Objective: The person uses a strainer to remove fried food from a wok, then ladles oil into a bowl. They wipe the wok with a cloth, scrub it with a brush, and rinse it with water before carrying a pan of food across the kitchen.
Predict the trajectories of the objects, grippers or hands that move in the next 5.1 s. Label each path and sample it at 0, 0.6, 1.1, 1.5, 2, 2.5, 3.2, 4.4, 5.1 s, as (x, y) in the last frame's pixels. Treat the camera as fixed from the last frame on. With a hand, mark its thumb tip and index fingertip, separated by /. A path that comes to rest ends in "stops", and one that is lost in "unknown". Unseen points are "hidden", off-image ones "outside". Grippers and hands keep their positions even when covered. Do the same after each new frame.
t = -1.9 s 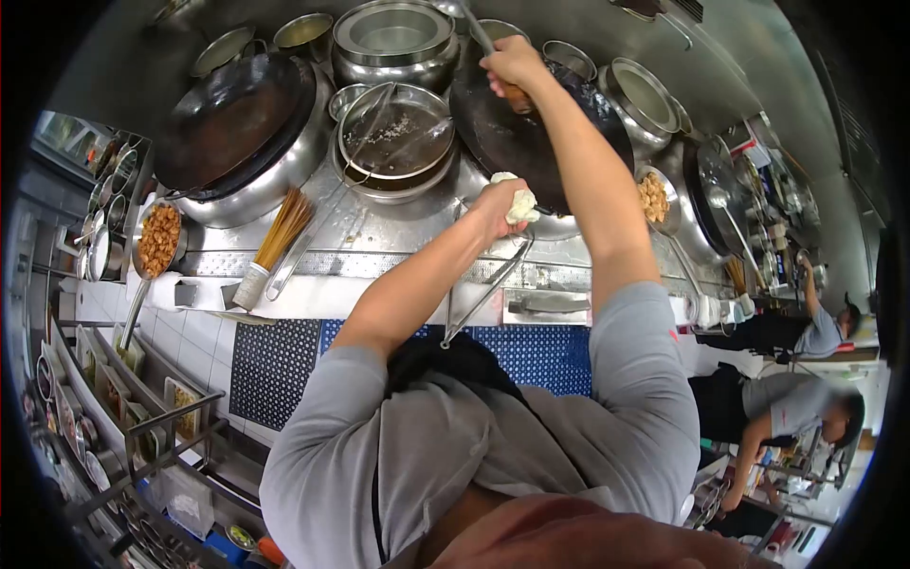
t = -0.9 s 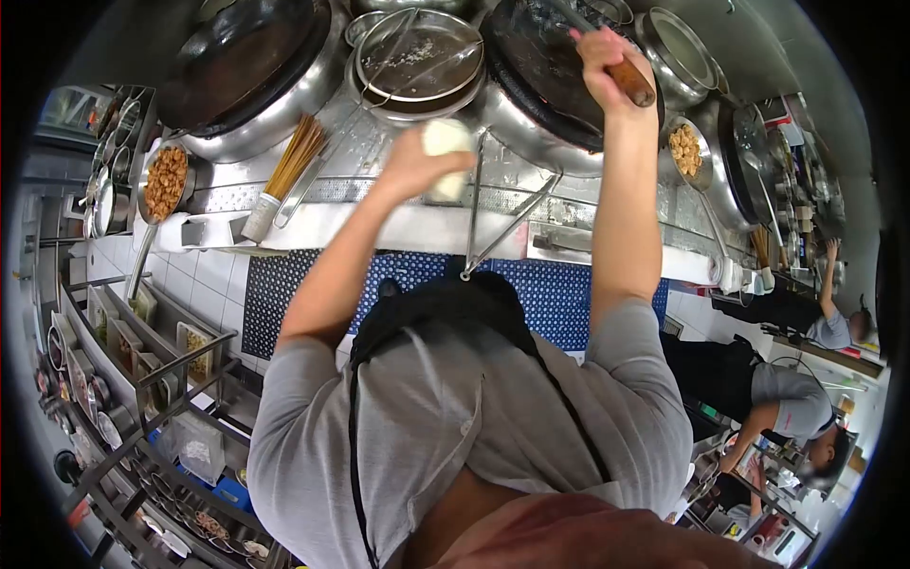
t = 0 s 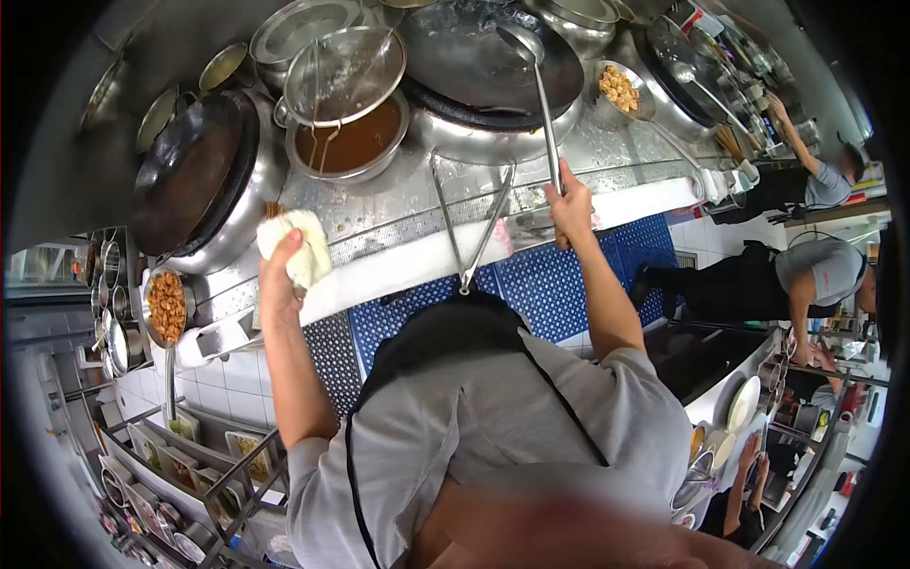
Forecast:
wadded white cloth: (297, 246) (404, 16) (336, 228) (379, 256) (351, 270) (281, 324) (296, 375) (268, 367) hidden
long steel ladle with wooden grip: (546, 121) (572, 114) (503, 35) (348, 12) (386, 6) (495, 97) (483, 53) (285, 284) (285, 284)
wire mesh strainer: (343, 77) (332, 72) (322, 69) (346, 113) stops
bamboo wok brush: (272, 211) (272, 211) (272, 211) (272, 211) (272, 211) (272, 211) (272, 211) (272, 211) (255, 260)
left hand: (297, 231)/(298, 221) (390, 17)/(386, 6) (342, 213)/(339, 209) (372, 241)/(378, 235) (334, 259)/(346, 241) (284, 319)/(281, 300) (305, 373)/(301, 358) (268, 381)/(268, 364) (331, 332)/(338, 319)
right hand: (550, 186)/(562, 159) (578, 184)/(586, 161) (519, 78)/(516, 55) (356, 31)/(360, 32) outside (513, 105)/(525, 116) (490, 100)/(495, 79) (269, 317)/(281, 290) (248, 302)/(260, 280)

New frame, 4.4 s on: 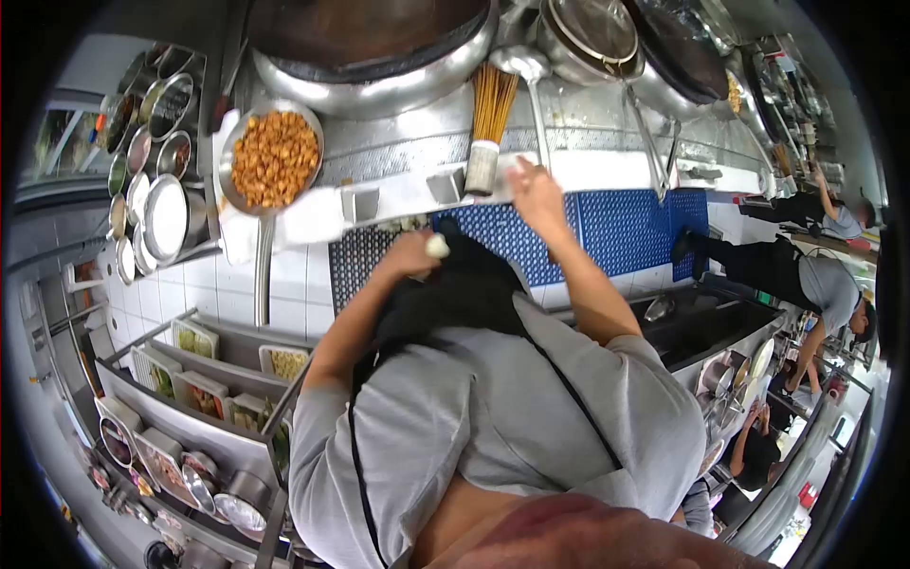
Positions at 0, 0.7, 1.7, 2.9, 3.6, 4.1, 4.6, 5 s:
large dark brown wok: (370, 26) (370, 26) (370, 26) (370, 26) (374, 1) (375, 1) (351, 5) outside
wadded white cloth: (437, 246) hidden (392, 284) (352, 85) (363, 74) (367, 72) (280, 83) (267, 55)
bamboo wok brush: (489, 125) (546, 110) (486, 182) outside outside outside (476, 6) (360, 28)
left hand: (438, 263)/(432, 244) (502, 217)/(506, 206) (406, 289)/(401, 272) (322, 63)/(353, 68) (363, 55)/(368, 56) (364, 50)/(369, 52) (284, 59)/(290, 61) (283, 32)/(281, 36)
right hand: (508, 178)/(525, 153) (588, 149)/(560, 132) (485, 230)/(490, 207) outside (369, 12)/(370, 9) outside (517, 18)/(513, 15) (374, 74)/(381, 51)

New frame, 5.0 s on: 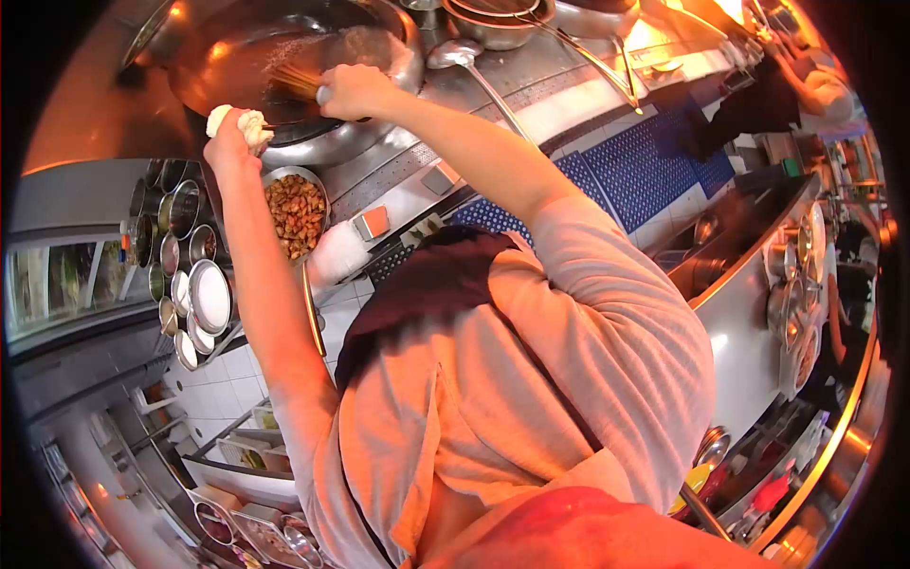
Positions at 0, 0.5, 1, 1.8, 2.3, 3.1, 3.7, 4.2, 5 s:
large dark brown wok: (291, 60) (295, 56) (258, 103) (295, 79) (300, 79) (310, 73) stops
wadded white cloth: (242, 127) (259, 128) (283, 210) (322, 121) (324, 124) (334, 122) (365, 129) stops
bamboo wok brush: (304, 84) (295, 73) (317, 96) (309, 41) (307, 23) outside (344, 36) outside (462, 108)
left hand: (245, 106)/(246, 110) (276, 122)/(255, 129) (282, 199)/(270, 197) (307, 110)/(308, 111) (310, 110)/(314, 113) (337, 120)/(313, 109) (356, 144)/(340, 125) stops
right hand: (327, 108)/(326, 91) (314, 123)/(323, 80) (360, 154)/(356, 101) (275, 17)/outside (312, 35)/(311, 18) outside (343, 45)/(337, 27) outside (473, 185)/(466, 162)

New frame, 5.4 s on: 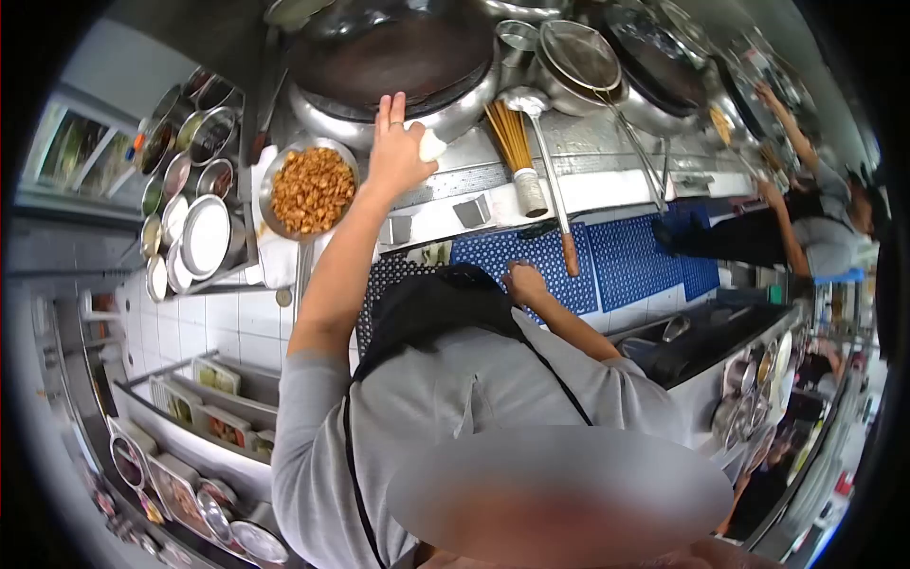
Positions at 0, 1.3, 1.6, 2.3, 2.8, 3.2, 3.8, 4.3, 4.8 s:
wadded white cloth: (428, 144) (440, 216) (427, 224) (427, 224) (427, 224) (427, 224) hidden hidden hidden
steel skimmer pan of browned fried food: (310, 189) (310, 189) (310, 189) (312, 190) (310, 186) (238, 192) (120, 322) (111, 353) (87, 356)
left hand: (432, 163)/(421, 135) (444, 235)/(428, 194) (372, 248)/(346, 220) (322, 298)/(323, 281) (291, 332)/(294, 309) (226, 368)/(229, 328) (150, 396)/(146, 376) (124, 393)/(123, 384) (88, 374)/(90, 370)
right hand: (502, 282)/(508, 271) (486, 239)/(479, 221) (491, 240)/(487, 225) (490, 252)/(495, 238) (467, 313)/(472, 303) (365, 326)/(370, 316) (125, 328)/(128, 336) (116, 359)/(126, 357) (99, 327)/(104, 324)

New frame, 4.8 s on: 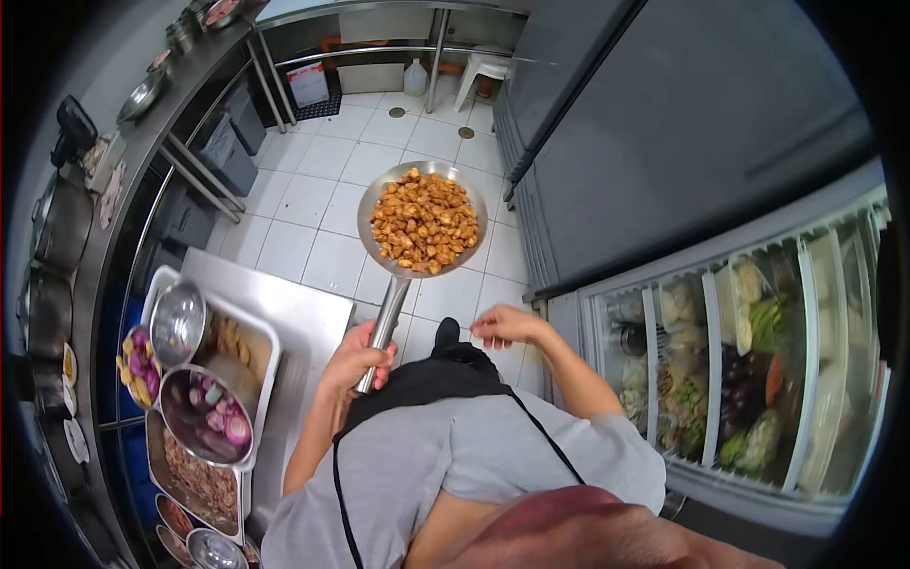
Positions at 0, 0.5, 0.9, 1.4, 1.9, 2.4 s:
steel skimmer pan of browned fried food: (422, 219) (423, 69) (454, 12) outside (444, 0) (445, 9)
left hand: (391, 360)/(397, 329) (401, 143)/(407, 133) (432, 40)/(433, 40) (422, 13)/(427, 16) (401, 21)/(412, 23) (394, 31)/(407, 32)
right hand: (478, 335)/(475, 337) (481, 217)/(489, 221) (519, 188)/(517, 190) (471, 89)/(477, 97) (473, 69)/(473, 75) (585, 36)/(588, 39)

